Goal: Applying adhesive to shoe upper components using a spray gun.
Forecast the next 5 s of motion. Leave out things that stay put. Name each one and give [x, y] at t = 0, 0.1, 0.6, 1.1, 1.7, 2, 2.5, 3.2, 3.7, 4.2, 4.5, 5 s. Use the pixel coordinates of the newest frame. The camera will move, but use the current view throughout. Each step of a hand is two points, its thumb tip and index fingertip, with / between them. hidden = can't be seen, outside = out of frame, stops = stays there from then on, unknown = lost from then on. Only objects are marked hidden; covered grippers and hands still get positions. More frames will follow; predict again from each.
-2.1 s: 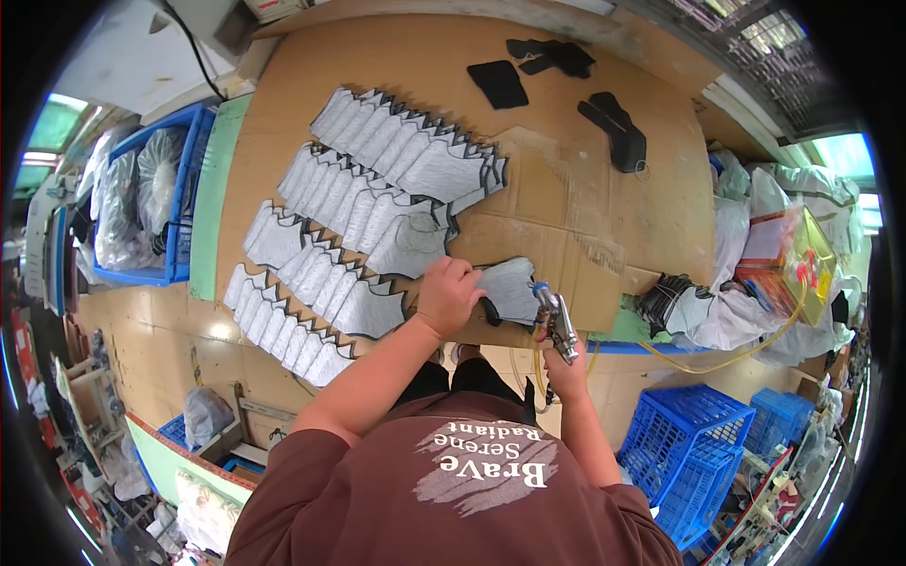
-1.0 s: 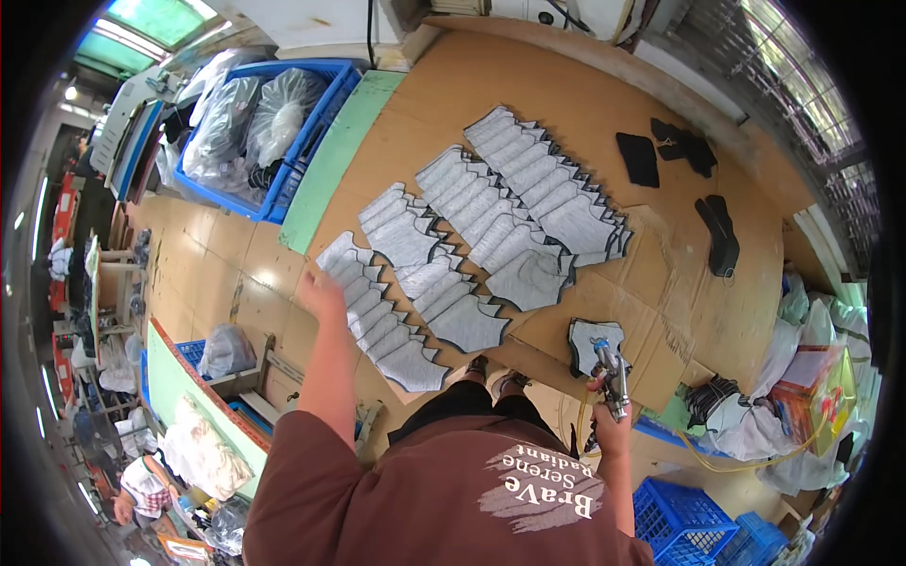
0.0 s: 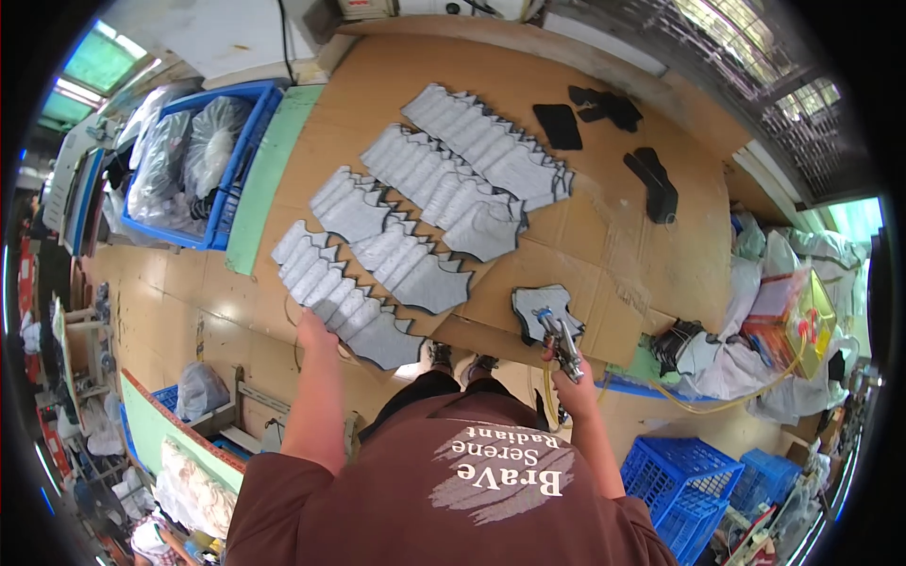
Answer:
metal spray gun: [561, 342] [559, 343] [554, 338] [545, 335] [568, 336] [578, 337] [568, 337] [553, 341] [555, 338] [579, 336] [570, 339] [553, 340]
gray fabric shoe panel: [539, 308] [539, 308] [541, 308] [543, 307] [539, 309] [540, 310] [513, 294] [365, 228] [360, 229] [360, 229] [360, 229] hidden
gray fabric shoe panel: hidden hidden hidden hidden hidden hidden [544, 310] [544, 310] [540, 307] [537, 309] [403, 258] [373, 242]
left hand: [302, 309]/[313, 307] [297, 311]/[309, 307] [507, 302]/[509, 288] [510, 305]/[511, 295] [510, 303]/[509, 295] [511, 300]/[509, 295] [472, 282]/[473, 276] [341, 234]/[341, 225] [507, 308]/[501, 298] [502, 297]/[497, 295] [363, 255]/[360, 253] [477, 302]/[478, 279]
right hand: [557, 376]/[549, 352] [557, 374]/[550, 353] [551, 364]/[547, 353] [543, 361]/[542, 355] [560, 360]/[558, 353] [569, 361]/[568, 354] [562, 367]/[558, 354] [553, 368]/[546, 355] [549, 359]/[548, 356] [568, 361]/[566, 352] [565, 369]/[559, 354] [551, 365]/[546, 354]

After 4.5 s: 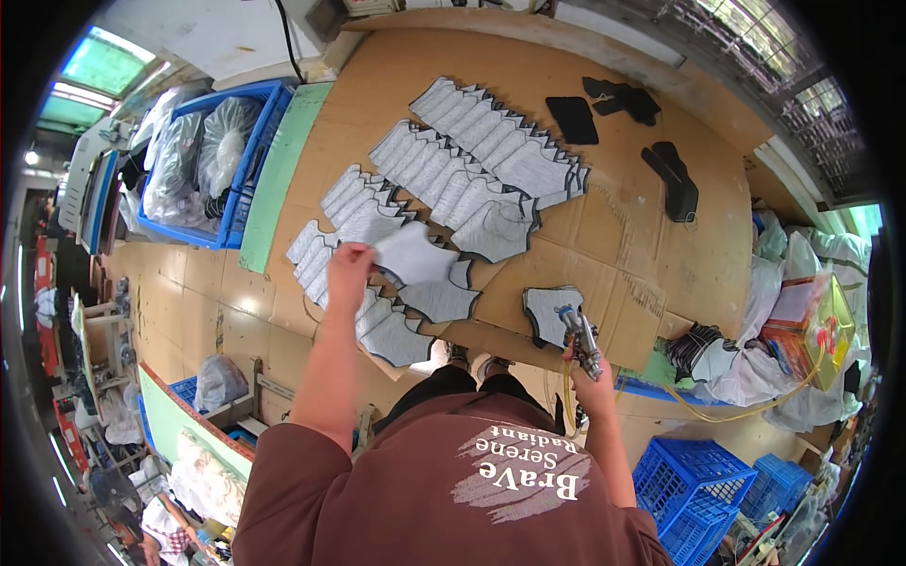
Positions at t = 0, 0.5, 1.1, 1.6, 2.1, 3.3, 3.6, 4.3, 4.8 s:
gray fabric shoe panel: [413, 255] [382, 240] [382, 240] [382, 240] hidden hidden hidden hidden hidden
gray fabric shoe panel: [552, 311] [552, 311] [551, 311] [488, 276] [392, 251] [393, 252] hidden hidden hidden
gray fabric shoe panel: hidden hidden hidden [550, 309] [550, 309] [531, 297] [406, 266] stops
left hand: [373, 252]/[371, 250] [488, 301]/[488, 277] [523, 311]/[527, 288] [444, 271]/[443, 268] [365, 253]/[362, 247] [488, 284]/[487, 279] [368, 269]/[366, 266] [519, 306]/[514, 296] [519, 304]/[516, 295]
right hand: [576, 371]/[570, 355] [562, 366]/[557, 355] [575, 364]/[573, 357] [574, 365]/[571, 354] [571, 369]/[565, 357] [579, 365]/[575, 350] [567, 363]/[563, 353] [561, 358]/[558, 351] [578, 358]/[574, 345]

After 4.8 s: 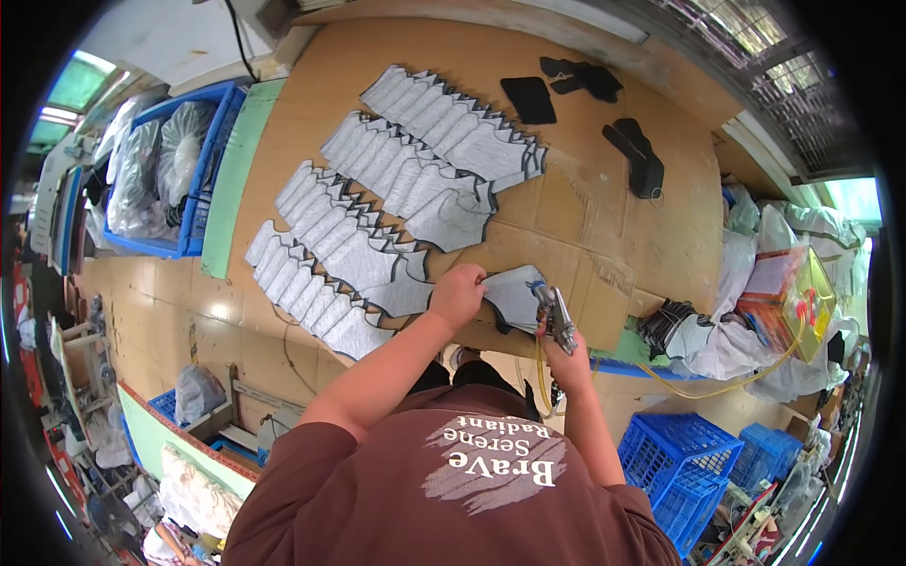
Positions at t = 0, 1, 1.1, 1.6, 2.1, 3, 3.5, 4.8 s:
metal spray gun: [556, 316] [532, 320] [536, 319] [560, 318] [537, 323] [566, 320] [538, 325] [563, 317]
gray fabric shoe panel: [514, 294] [374, 268] [374, 268] [374, 268] hidden hidden hidden hidden
gray fabric shoe panel: hidden [515, 292] [515, 292] [505, 290] [387, 279] [384, 281] hidden hidden
gray fabric shoe panel: hidden hidden hidden [530, 301] [530, 301] [520, 298] [394, 291] [391, 294]
left hand: [485, 291]/[481, 282] [464, 292]/[462, 278] [477, 291]/[475, 275] [470, 285]/[467, 279] [357, 282]/[352, 273] [487, 290]/[487, 277] [362, 294]/[356, 287] [488, 297]/[484, 288]
right hand: [548, 343]/[543, 330] [530, 346]/[525, 340] [533, 346]/[529, 338] [551, 345]/[547, 335] [533, 347]/[530, 341] [555, 346]/[552, 335] [540, 354]/[531, 341] [553, 343]/[548, 331]

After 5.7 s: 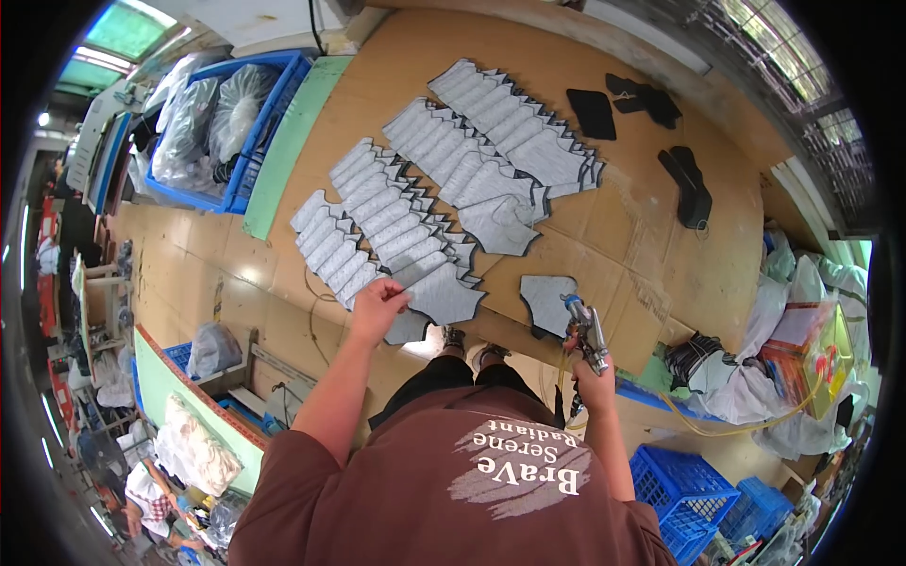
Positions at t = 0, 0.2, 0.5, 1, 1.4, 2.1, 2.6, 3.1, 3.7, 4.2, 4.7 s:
metal spray gun: [587, 333] [589, 333] [586, 336] [574, 337] [559, 334] [590, 336] [583, 333] [569, 335] [589, 346] [622, 367] [585, 344]
gray fabric shoe panel: [440, 291] [401, 256] [323, 223] [318, 217] [318, 217] [318, 217] [318, 217] hidden hidden hidden hidden
gray fabric shoe panel: [546, 301] [546, 301] [546, 301] [546, 301] [555, 298] [551, 299] [405, 257] [319, 227] stops
gray shoe panel with black reverse: hidden hidden hidden hidden hidden hidden [556, 310] [556, 310] [556, 310] [580, 348] [560, 296]
left hand: [405, 296]/[400, 293] [350, 253]/[346, 250] [294, 227]/[292, 223] [355, 221]/[354, 218] [524, 300]/[528, 275] [522, 294]/[524, 276] [362, 254]/[359, 248] [289, 235]/[286, 231] [509, 326]/[524, 311] [569, 327]/[584, 322] [528, 339]/[542, 319]
right hand: [576, 361]/[575, 337] [579, 364]/[576, 338] [576, 368]/[573, 345] [564, 360]/[561, 350] [554, 359]/[551, 350] [575, 358]/[574, 350] [573, 364]/[571, 345] [563, 365]/[559, 352] [573, 379]/[572, 354] [598, 397]/[605, 366] [577, 370]/[574, 353]

